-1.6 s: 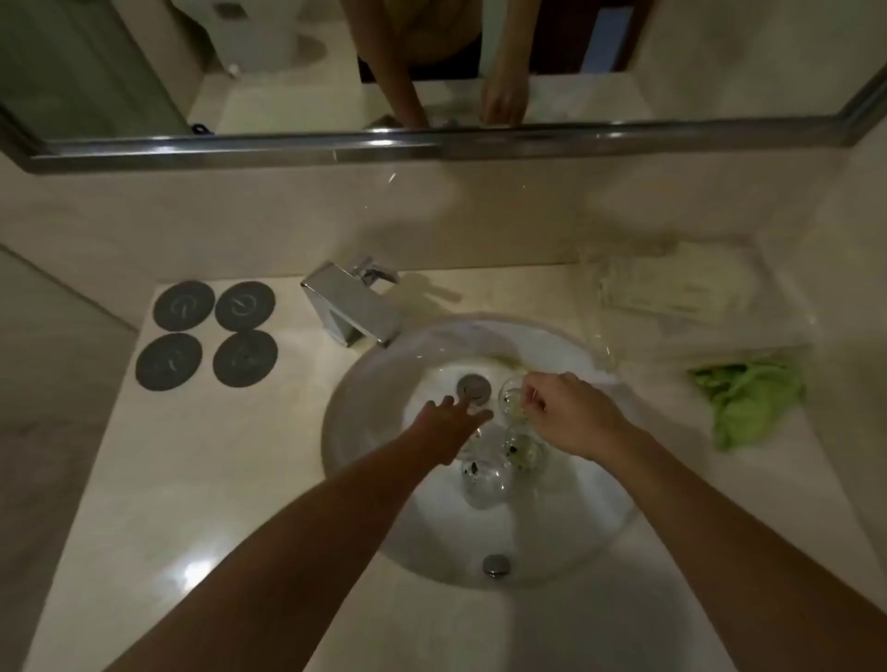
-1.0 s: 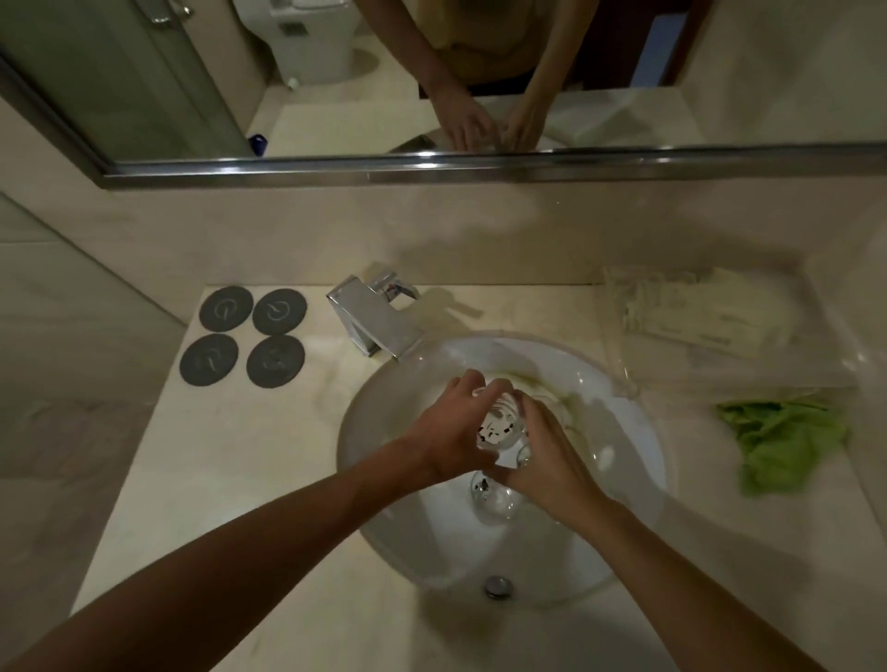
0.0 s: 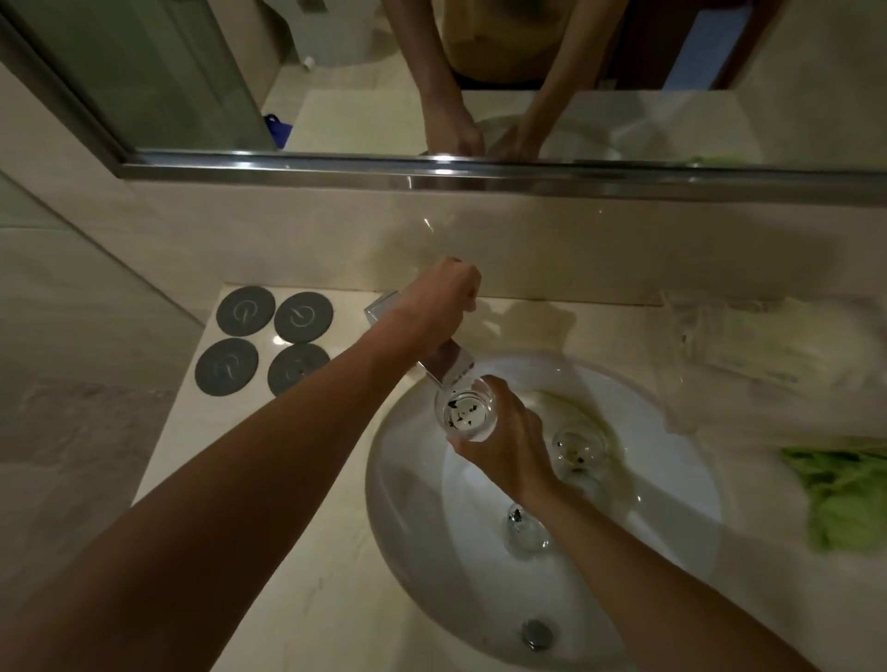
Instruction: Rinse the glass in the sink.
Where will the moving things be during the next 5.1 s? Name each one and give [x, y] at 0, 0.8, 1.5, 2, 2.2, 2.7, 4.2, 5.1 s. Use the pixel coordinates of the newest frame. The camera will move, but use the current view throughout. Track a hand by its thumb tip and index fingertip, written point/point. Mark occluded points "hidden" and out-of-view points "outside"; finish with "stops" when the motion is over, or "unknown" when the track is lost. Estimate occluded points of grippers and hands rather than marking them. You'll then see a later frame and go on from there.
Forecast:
clear drinking glass: [467, 412] [468, 408] [468, 420] [468, 422] [468, 417] [434, 452] [464, 419] [459, 410]
left hand: [461, 299]/[459, 304] [466, 423]/[442, 418] [445, 397]/[441, 400] [451, 397]/[448, 390] [451, 388]/[464, 402] [439, 392]/[448, 428] [446, 428]/[453, 430] [452, 430]/[459, 405]
right hand: [448, 436]/[475, 384] [453, 442]/[484, 380] [464, 455]/[481, 402] [458, 460]/[471, 401] [438, 456]/[465, 418] [428, 435]/[427, 450] [435, 451]/[476, 402] [438, 447]/[472, 393]

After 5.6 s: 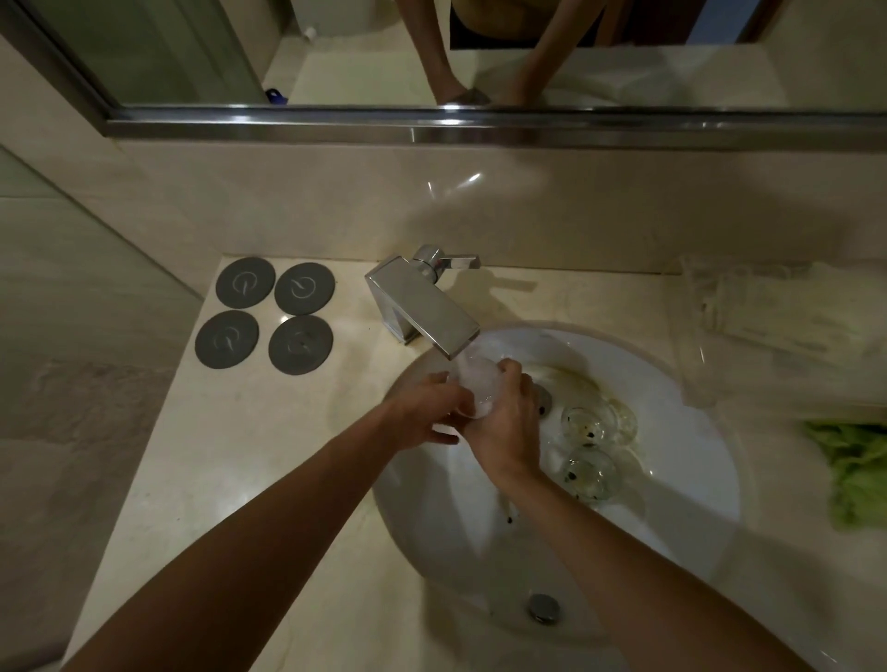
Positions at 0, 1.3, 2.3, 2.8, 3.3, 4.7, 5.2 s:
clear drinking glass: [475, 381] [478, 379] [481, 388] [471, 400] [451, 443] [469, 392] [466, 388]
left hand: [469, 410]/[467, 388] [485, 415]/[494, 418] [463, 391]/[470, 390] [445, 361]/[460, 380] [436, 396]/[452, 417] [439, 389]/[447, 381] [446, 372]/[446, 371]
right hand: [455, 414]/[493, 367] [474, 409]/[494, 352] [465, 423]/[497, 362] [435, 421]/[467, 391] [449, 403]/[440, 431] [438, 420]/[471, 374] [436, 414]/[474, 362]

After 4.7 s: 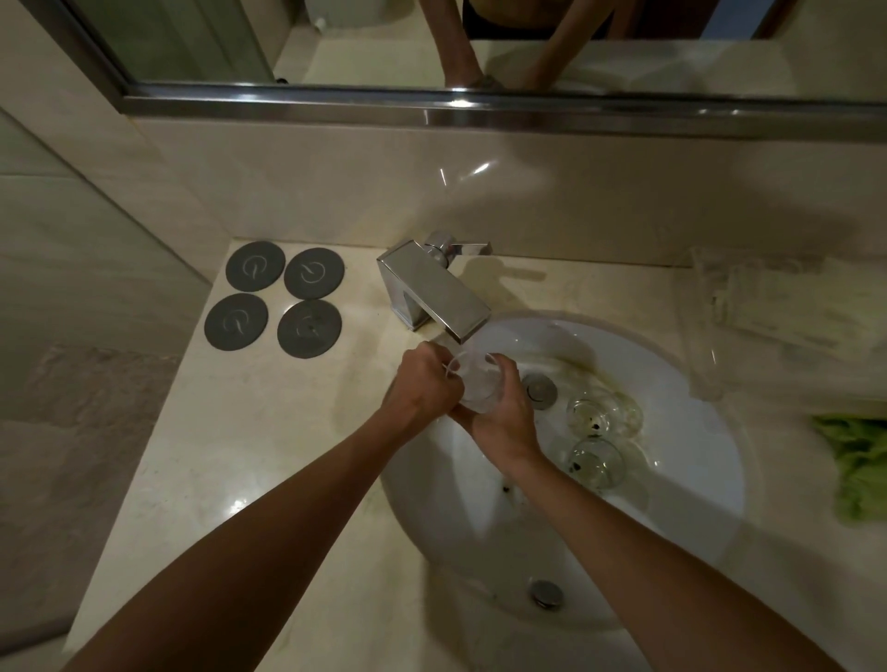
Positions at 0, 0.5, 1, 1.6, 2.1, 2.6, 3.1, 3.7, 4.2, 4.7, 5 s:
clear drinking glass: [475, 380] [472, 375] [474, 382] [484, 376] [481, 378] [485, 380] [486, 382] [486, 367] [474, 385] [468, 356] [477, 357]
left hand: [445, 376]/[453, 369] [452, 359]/[452, 358] [452, 361]/[454, 370] [466, 384]/[470, 367] [471, 427]/[507, 389] [452, 416]/[481, 410] [449, 404]/[476, 408] [476, 410]/[519, 377] [485, 415]/[455, 349] [479, 368]/[466, 323] [467, 337]/[464, 328]
right hand: [444, 406]/[477, 361] [442, 400]/[481, 350] [443, 410]/[475, 362] [463, 396]/[496, 351] [477, 409]/[493, 356] [463, 407]/[488, 352] [461, 400]/[482, 347] [475, 401]/[486, 345] [453, 370]/[455, 374] [493, 316]/[467, 327] [491, 321]/[465, 336]

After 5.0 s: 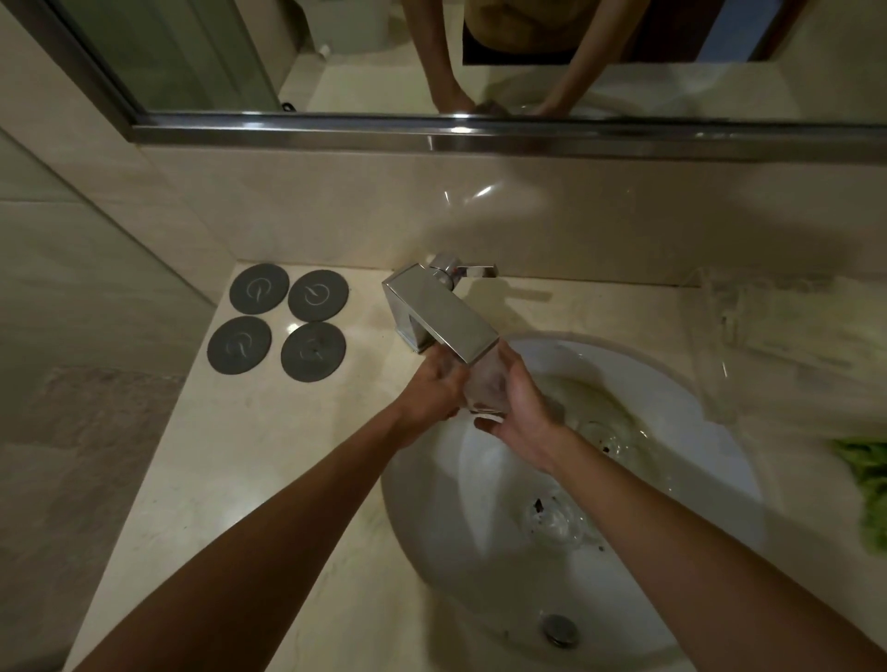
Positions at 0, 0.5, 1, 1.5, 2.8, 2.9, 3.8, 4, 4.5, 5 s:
clear drinking glass: [482, 380] [479, 390] [480, 385] [491, 399] [476, 395] [471, 399] [408, 422] [342, 433] [295, 443] [292, 443]
left hand: [472, 359]/[469, 350] [500, 380]/[478, 349] [504, 386]/[470, 346] [486, 381]/[488, 370] [453, 360]/[472, 428] [453, 368]/[473, 437] [389, 461]/[383, 426] [325, 469]/[317, 442] [287, 479]/[276, 498] [446, 502]/[435, 512]
right hand: [497, 344]/[470, 358] [498, 355]/[462, 381] [502, 351]/[474, 383] [507, 371]/[485, 400] [458, 368]/[460, 384] [466, 367]/[464, 390] [368, 444]/[419, 398] [312, 471]/[337, 395] [278, 488]/[298, 396] [462, 497]/[473, 461]

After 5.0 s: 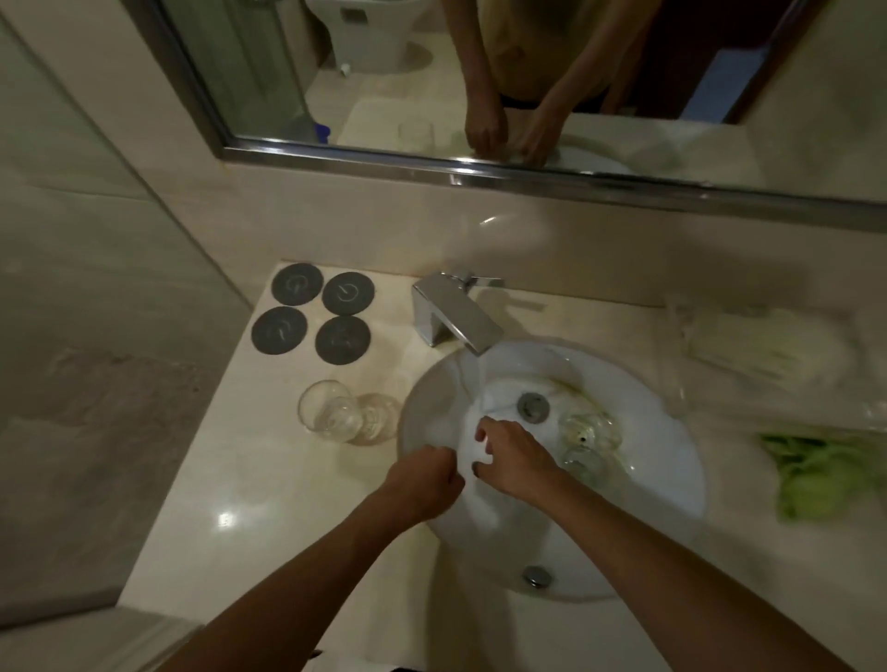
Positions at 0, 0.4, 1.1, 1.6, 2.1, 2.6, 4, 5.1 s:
clear drinking glass: [540, 487] [540, 487] [525, 444] [483, 384] [490, 383] [484, 389] [482, 394] [501, 393]
left hand: [455, 467]/[444, 476] [551, 502]/[525, 451] [533, 475]/[512, 427] [496, 394]/[474, 369] [451, 372]/[467, 374] [459, 374]/[474, 377] [462, 369]/[476, 381] [506, 426]/[522, 406]
right hand: [468, 464]/[478, 437] [570, 491]/[571, 471] [527, 487]/[531, 419] [465, 406]/[496, 361] [469, 404]/[505, 366] [456, 411]/[494, 372] [446, 402]/[485, 390] [500, 422]/[507, 369]

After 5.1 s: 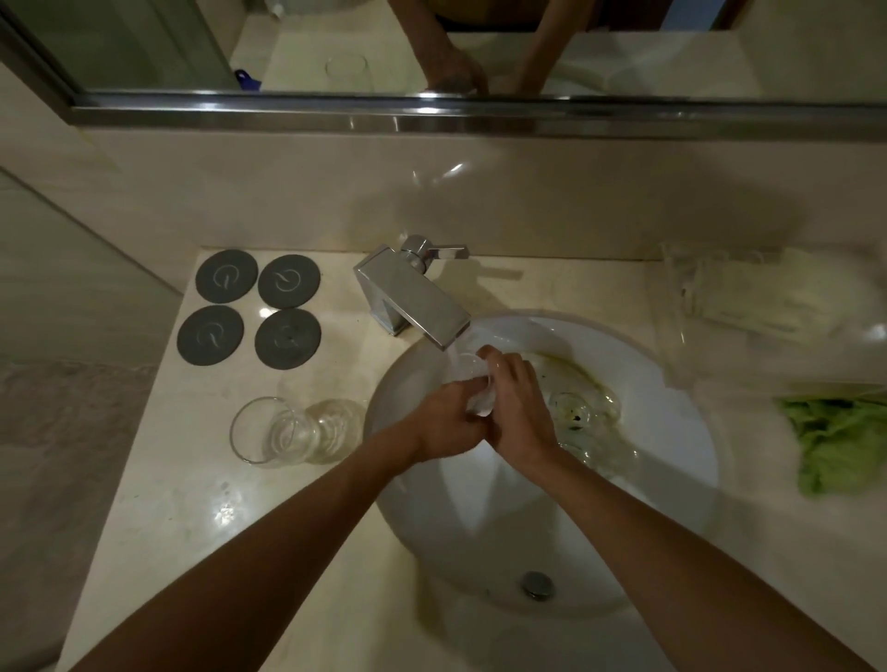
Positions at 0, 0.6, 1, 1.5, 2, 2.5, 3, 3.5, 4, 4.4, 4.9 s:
clear drinking glass: [474, 384] [471, 388] [472, 390] [471, 366] [478, 371] [480, 381] [465, 375] [457, 381] [444, 385] [451, 380] [451, 377]
left hand: [484, 422]/[500, 395] [454, 425]/[483, 399] [446, 412]/[473, 395] [467, 393]/[474, 395] [451, 406]/[474, 392] [442, 411]/[470, 398] [485, 421]/[451, 344] [462, 425]/[450, 351] [461, 424]/[434, 370] [473, 422]/[443, 366] [454, 357]/[446, 353]
right hand: [478, 415]/[479, 352] [474, 425]/[471, 353] [467, 424]/[468, 351] [456, 403]/[479, 337] [467, 411]/[472, 336] [465, 421]/[466, 350] [444, 397]/[477, 348] [474, 361]/[484, 370] [448, 389]/[442, 389] [424, 391]/[462, 351] [466, 340]/[453, 350]

